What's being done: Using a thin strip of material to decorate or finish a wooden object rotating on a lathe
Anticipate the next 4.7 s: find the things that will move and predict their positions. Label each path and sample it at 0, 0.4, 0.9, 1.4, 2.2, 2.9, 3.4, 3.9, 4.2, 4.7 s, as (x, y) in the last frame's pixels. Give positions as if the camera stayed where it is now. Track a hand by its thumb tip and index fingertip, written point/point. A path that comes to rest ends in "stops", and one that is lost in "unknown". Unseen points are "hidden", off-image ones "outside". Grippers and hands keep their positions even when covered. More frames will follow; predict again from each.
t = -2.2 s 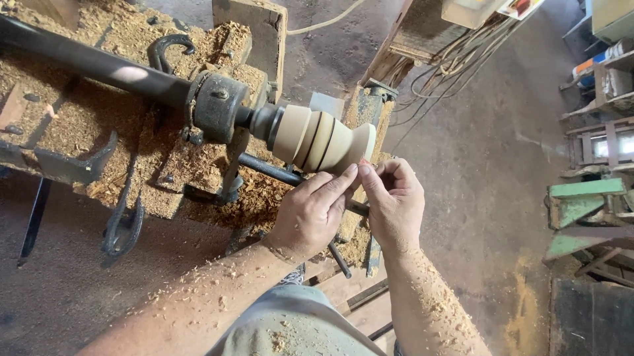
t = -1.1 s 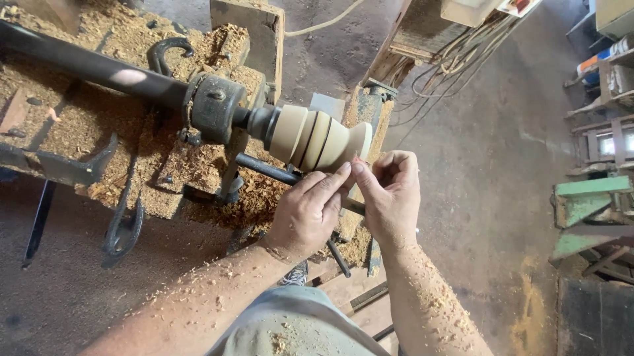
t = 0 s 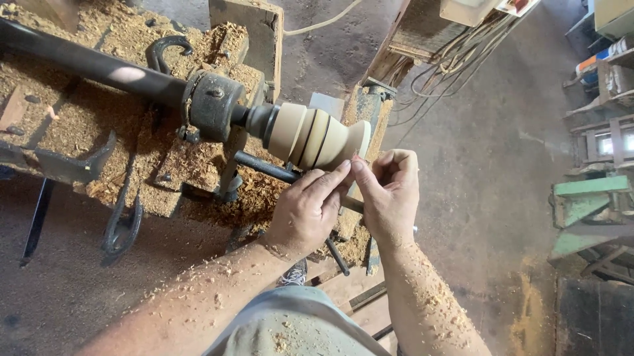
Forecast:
reddish sandpaper strip: (353, 168) (334, 219) (298, 224) (307, 285) (347, 179) (355, 165) stops
left hand: (338, 191)/(351, 161) (344, 198)/(345, 166) (285, 203)/(288, 186) (300, 276)/(293, 266) (339, 194)/(335, 194) (346, 181)/(338, 185) (347, 181)/(339, 182) (346, 181)/(338, 183) (348, 181)/(340, 185) (337, 179)/(330, 185)
right hand: (366, 158)/(387, 161) (393, 195)/(383, 197) (323, 294)/(310, 302) (339, 304)/(350, 322) (354, 181)/(378, 167) (358, 166)/(383, 151) (358, 166)/(381, 155) (356, 168)/(381, 155) (357, 168)/(381, 156) (351, 172)/(375, 158)

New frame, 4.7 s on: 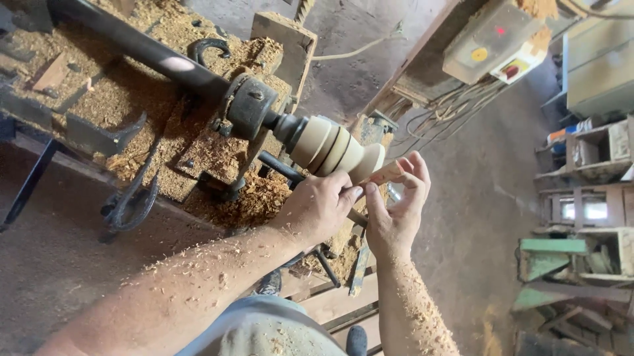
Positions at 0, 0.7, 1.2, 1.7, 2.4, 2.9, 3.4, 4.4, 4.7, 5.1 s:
reddish sandpaper strip: (372, 180) (370, 181) (368, 181) (351, 224) (352, 188) (358, 186) (364, 187) (364, 185) (364, 185) (364, 190)
left hand: (356, 190)/(347, 195) (355, 193)/(349, 196) (356, 189)/(352, 199) (361, 208)/(360, 226) (346, 192)/(336, 208) (350, 189)/(338, 206) (351, 189)/(340, 205) (351, 193)/(339, 207) (350, 194)/(339, 205) (354, 191)/(346, 212)
right hand: (368, 185)/(392, 177) (368, 185)/(391, 177) (375, 183)/(396, 174) (389, 201)/(405, 177) (363, 187)/(393, 172) (366, 185)/(394, 176) (370, 186)/(397, 177) (367, 185)/(392, 172) (367, 185)/(392, 171) (382, 179)/(406, 161)

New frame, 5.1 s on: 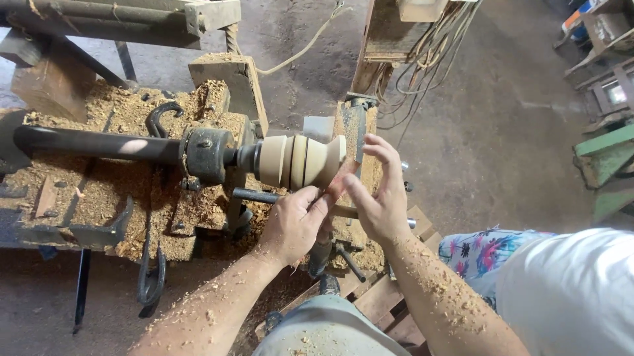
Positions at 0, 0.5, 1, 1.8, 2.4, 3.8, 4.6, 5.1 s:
reddish sandpaper strip: (334, 190) (327, 194) (328, 195) (328, 195) (328, 197) (315, 260) (328, 204) (328, 201)
left hand: (326, 194)/(328, 216) (324, 201)/(324, 221) (324, 203)/(325, 223) (323, 204)/(323, 224) (322, 205)/(325, 224) (318, 228)/(338, 248) (320, 209)/(328, 216) (322, 207)/(328, 219)
right hand: (345, 174)/(363, 146) (336, 172)/(361, 142) (337, 172)/(361, 142) (337, 175)/(361, 143) (337, 175)/(360, 143) (355, 210)/(342, 196) (339, 176)/(359, 165) (340, 176)/(358, 160)

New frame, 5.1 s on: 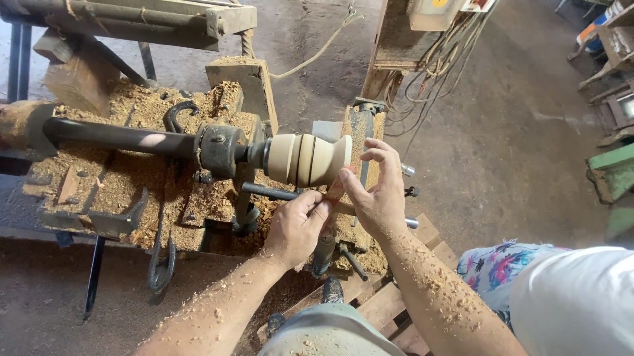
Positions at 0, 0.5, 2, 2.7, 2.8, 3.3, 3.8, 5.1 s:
reddish sandpaper strip: (332, 196) (331, 196) (336, 192) (332, 194) (330, 194) (323, 202) (316, 173) (304, 192)
left hand: (325, 201)/(331, 213) (325, 202)/(330, 214) (335, 196)/(333, 158) (333, 197)/(330, 162) (333, 195)/(333, 159) (315, 186)/(304, 151) (325, 194)/(320, 156) (309, 209)/(287, 165)
right hand: (344, 171)/(362, 157) (343, 172)/(363, 157) (338, 195)/(336, 180) (333, 197)/(330, 182) (334, 200)/(330, 183) (332, 204)/(331, 185) (331, 209)/(330, 189) (329, 217)/(334, 193)

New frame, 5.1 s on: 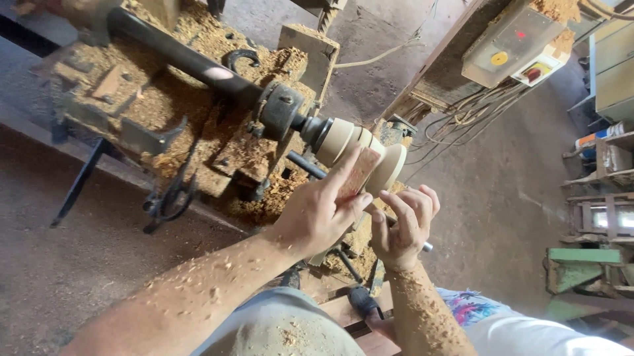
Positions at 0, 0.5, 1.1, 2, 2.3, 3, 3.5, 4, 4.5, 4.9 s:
reddish sandpaper strip: (357, 180) (273, 267) (234, 275) hidden hidden hidden hidden hidden hidden hidden
long yellow-green sandpaper strip: hidden hidden (227, 323) (286, 284) (284, 288) (281, 286) (285, 275) (281, 294) stops
left hand: (362, 197)/(355, 148) (258, 294)/(283, 269) (193, 325)/(226, 281) (372, 194)/(377, 167) (371, 195)/(378, 171) (364, 192)/(359, 205) (370, 186)/(380, 165) (362, 191)/(361, 200) (362, 190)/(366, 178) (356, 181)/(365, 173)
right hand: (373, 211)/(383, 192) (277, 301)/(273, 295) (252, 328)/(260, 330) (382, 154)/(398, 148) (382, 150)/(400, 141) (384, 151)/(399, 140) (387, 151)/(401, 146) (382, 149)/(397, 143) (387, 151)/(399, 145) (377, 148)/(396, 139)

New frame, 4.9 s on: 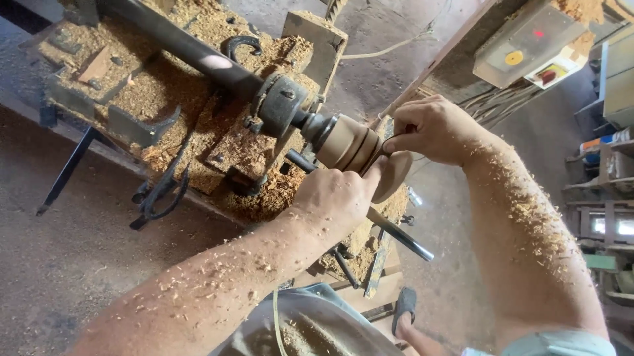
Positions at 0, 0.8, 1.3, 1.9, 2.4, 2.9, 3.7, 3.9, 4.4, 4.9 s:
reddish sandpaper strip: hidden hidden hidden hidden hidden hidden (259, 278) (223, 256) (218, 236) hidden
long yellow-green sandpaper strip: (275, 301) (303, 272) (273, 292) (293, 290) (309, 261) (309, 255) (224, 303) (268, 315) hidden hidden
left hand: (360, 187)/(370, 177) (383, 183)/(395, 165) (359, 180)/(373, 158) (373, 191)/(387, 168) (376, 186)/(390, 165) (372, 191)/(389, 172) (217, 265)/(245, 277) (231, 274)/(250, 266) (213, 257)/(204, 227) (255, 193)/(243, 188)
right hand: (384, 151)/(404, 142) (399, 152)/(408, 150) (387, 147)/(400, 141) (394, 155)/(403, 149) (404, 155)/(416, 153) (401, 161)/(419, 153) (257, 347)/(263, 336) outside/(208, 341) (307, 355)/(301, 352) outside

